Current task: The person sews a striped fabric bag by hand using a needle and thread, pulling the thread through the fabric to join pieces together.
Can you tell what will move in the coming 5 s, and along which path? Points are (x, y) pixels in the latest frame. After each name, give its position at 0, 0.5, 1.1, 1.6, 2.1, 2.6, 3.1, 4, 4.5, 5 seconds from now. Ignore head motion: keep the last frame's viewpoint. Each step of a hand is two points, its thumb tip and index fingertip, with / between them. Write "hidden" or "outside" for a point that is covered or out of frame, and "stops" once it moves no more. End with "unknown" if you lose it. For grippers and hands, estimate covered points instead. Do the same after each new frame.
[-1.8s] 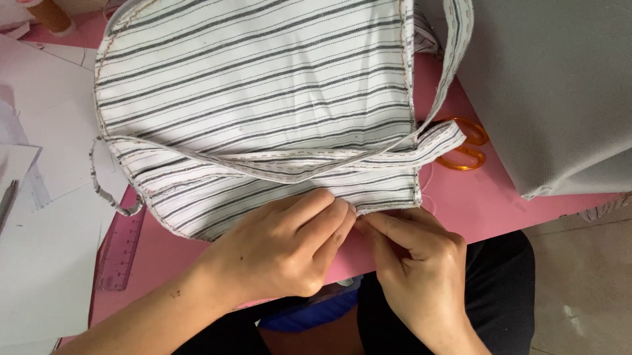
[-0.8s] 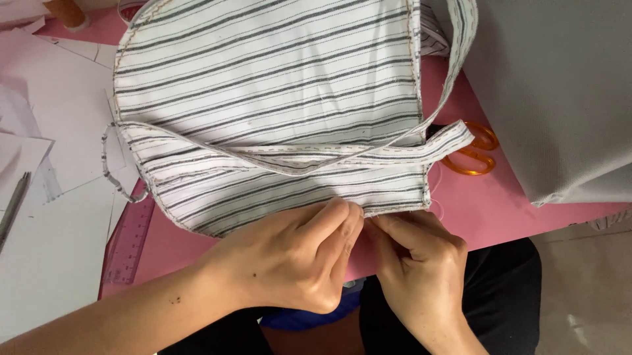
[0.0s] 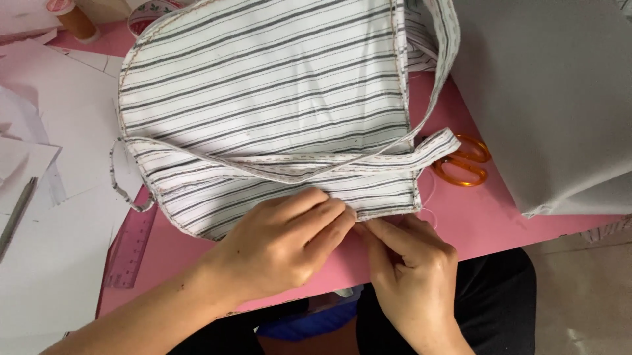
striped fabric bag: (275, 113) (274, 118) (275, 112) (274, 106) (274, 107) (271, 109) (270, 108) (272, 97) (266, 96) (266, 103)
sewing needle with thread: (357, 222) (354, 223) (356, 213) (351, 212) (356, 212) (357, 211) (357, 211) (351, 203) (361, 222) (351, 203)
left hand: (339, 218)/(346, 213) (346, 218)/(349, 211) (336, 201)/(341, 198) (341, 204)/(340, 200) (336, 204)/(341, 199) (327, 199)/(338, 193) (326, 201)/(337, 196) (325, 188)/(331, 186) (315, 179)/(322, 182) (320, 185)/(326, 184)
right hand: (371, 226)/(361, 215) (358, 230)/(356, 217) (365, 220)/(358, 204) (357, 224)/(353, 211) (358, 224)/(355, 209) (364, 218)/(356, 205) (367, 220)/(357, 204) (355, 209)/(350, 228) (375, 239)/(364, 225) (353, 234)/(356, 201)

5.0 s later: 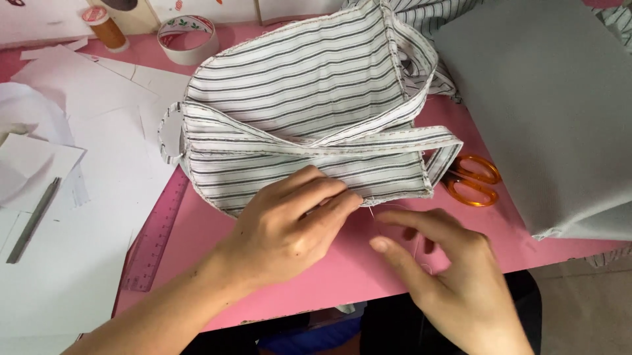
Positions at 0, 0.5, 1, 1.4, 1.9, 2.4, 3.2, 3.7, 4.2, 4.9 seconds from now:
striped fabric bag: (304, 116) (301, 113) (300, 117) (283, 108) (282, 102) (290, 102) (301, 132) (299, 137) (303, 128) (307, 129)
sewing needle with thread: (373, 215) (386, 229) (384, 247) (419, 254) (584, 266) (613, 251) (362, 228) (366, 229) (371, 228) (378, 219)
left hand: (348, 196)/(355, 195) (344, 188)/(345, 189) (330, 180)/(342, 185) (328, 171)/(328, 172) (325, 168)/(326, 165) (330, 168)/(333, 169) (353, 212)/(355, 225) (353, 214)/(357, 226) (363, 217)/(365, 215) (353, 233)/(362, 217)
right hand: (375, 245)/(377, 214) (396, 234)/(433, 287) (391, 251)/(420, 311) (443, 233)/(414, 268) outside/(631, 225) outside (360, 245)/(359, 228) (366, 247)/(363, 231) (372, 240)/(367, 226) (386, 220)/(376, 213)

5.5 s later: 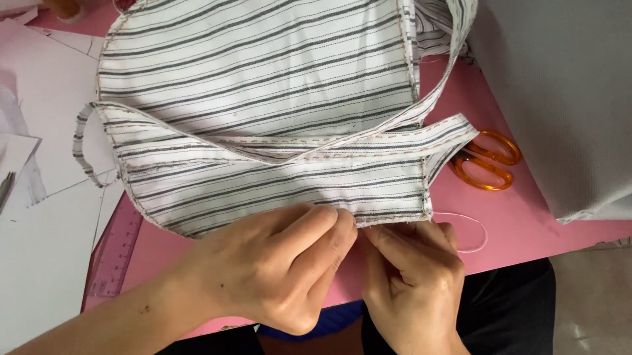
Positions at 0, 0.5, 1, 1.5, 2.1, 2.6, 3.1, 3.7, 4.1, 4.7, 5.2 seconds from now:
striped fabric bag: (269, 108) (261, 115) (264, 126) (258, 122) (256, 123) (254, 118) (252, 90) (235, 121) (219, 101) (195, 67) (201, 87)
sewing needle with thread: (363, 228) (366, 244) (362, 248) (362, 249) (362, 252) (359, 256) (349, 247) (348, 253) (332, 226) (300, 172) (311, 205)
left hand: (325, 243)/(335, 232) (331, 241)/(341, 229) (335, 262)/(345, 241) (354, 242)/(341, 239) (348, 236)/(332, 248) (345, 231)/(323, 250) (319, 240)/(330, 224) (310, 248)/(326, 240) (295, 248)/(309, 239) (240, 174)/(263, 172) (261, 207)/(267, 215)
right hand: (374, 230)/(357, 233) (376, 242)/(367, 233) (373, 246)/(355, 250) (375, 249)/(359, 260) (375, 253)/(358, 264) (371, 256)/(358, 254) (359, 251)/(353, 241) (367, 261)/(349, 257) (376, 233)/(380, 217) (304, 170)/(307, 183) (318, 218)/(308, 198)

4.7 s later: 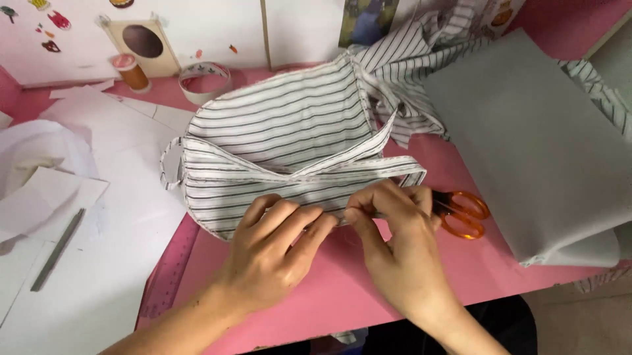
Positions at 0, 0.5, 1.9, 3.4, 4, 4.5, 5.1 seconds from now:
striped fabric bag: (286, 148) (286, 158) (301, 174) (288, 150) (286, 149) stops
sewing needle with thread: (346, 213) (355, 237) (355, 270) (369, 241) (350, 223) (338, 239) (339, 221)
left hand: (316, 219)/(329, 217) (328, 240)/(330, 245) (340, 263)/(344, 264) (313, 203)/(316, 203) stops
right hand: (349, 211)/(351, 221) (360, 245)/(352, 231) (371, 281)/(357, 271) (397, 271)/(370, 272) (372, 239)/(357, 219) (351, 258)/(342, 248) (370, 230)/(346, 227)

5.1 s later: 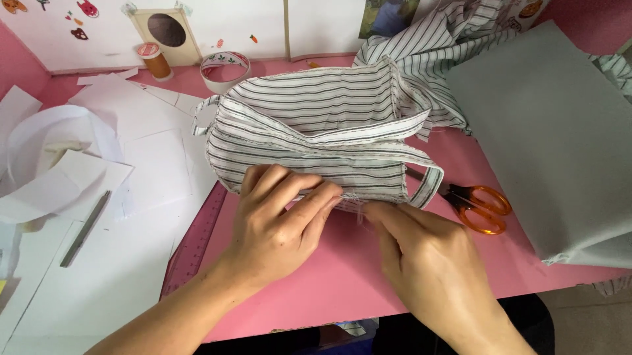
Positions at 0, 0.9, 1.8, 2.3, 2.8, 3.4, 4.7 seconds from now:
striped fabric bag: (308, 133) (306, 135) (309, 137) (312, 136) (316, 140) (324, 126) (326, 131)
sewing needle with thread: (360, 211) (337, 253) hidden hidden outside (370, 197) (380, 189)
left hand: (337, 189)/(336, 192) (333, 189)/(333, 190) (332, 183)/(331, 186) (333, 189)/(336, 194) (334, 194)/(339, 184) (307, 182)/(314, 176) (329, 195)/(324, 209)
right hand: (392, 220)/(367, 216) (317, 310)/(322, 318) unknown

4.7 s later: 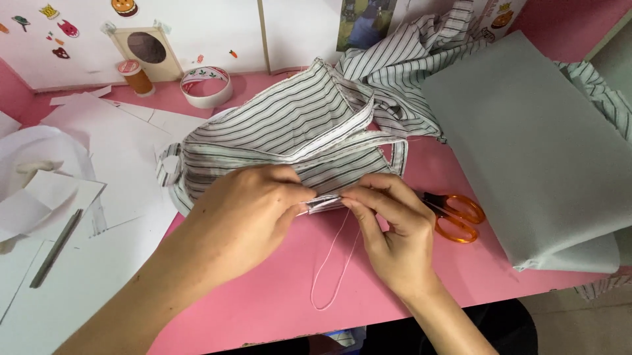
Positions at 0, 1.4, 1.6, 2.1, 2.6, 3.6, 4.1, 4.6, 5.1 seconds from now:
striped fabric bag: (286, 143) (277, 146) (274, 150) (279, 147) (278, 147) (291, 154) (303, 161) (304, 163) (304, 167)
sewing needle with thread: (340, 198) (569, 215) outside (387, 212) (381, 205) (346, 226) (359, 238) (363, 239) (367, 244)
left hand: (293, 205)/(288, 219) (315, 194)/(318, 194) (316, 202)/(327, 190) (318, 202)/(330, 191) (320, 197)/(327, 188) (333, 219)/(331, 227) (342, 222)/(346, 230) (344, 226)/(347, 232) (339, 231)/(347, 236)
right hand: (348, 198)/(344, 190) (598, 202)/(582, 197) outside/(621, 211) (389, 213)/(389, 218) (385, 227)/(368, 200) (352, 236)/(345, 229) (365, 250)/(361, 239) (367, 250)/(365, 240) (372, 255)/(368, 242)

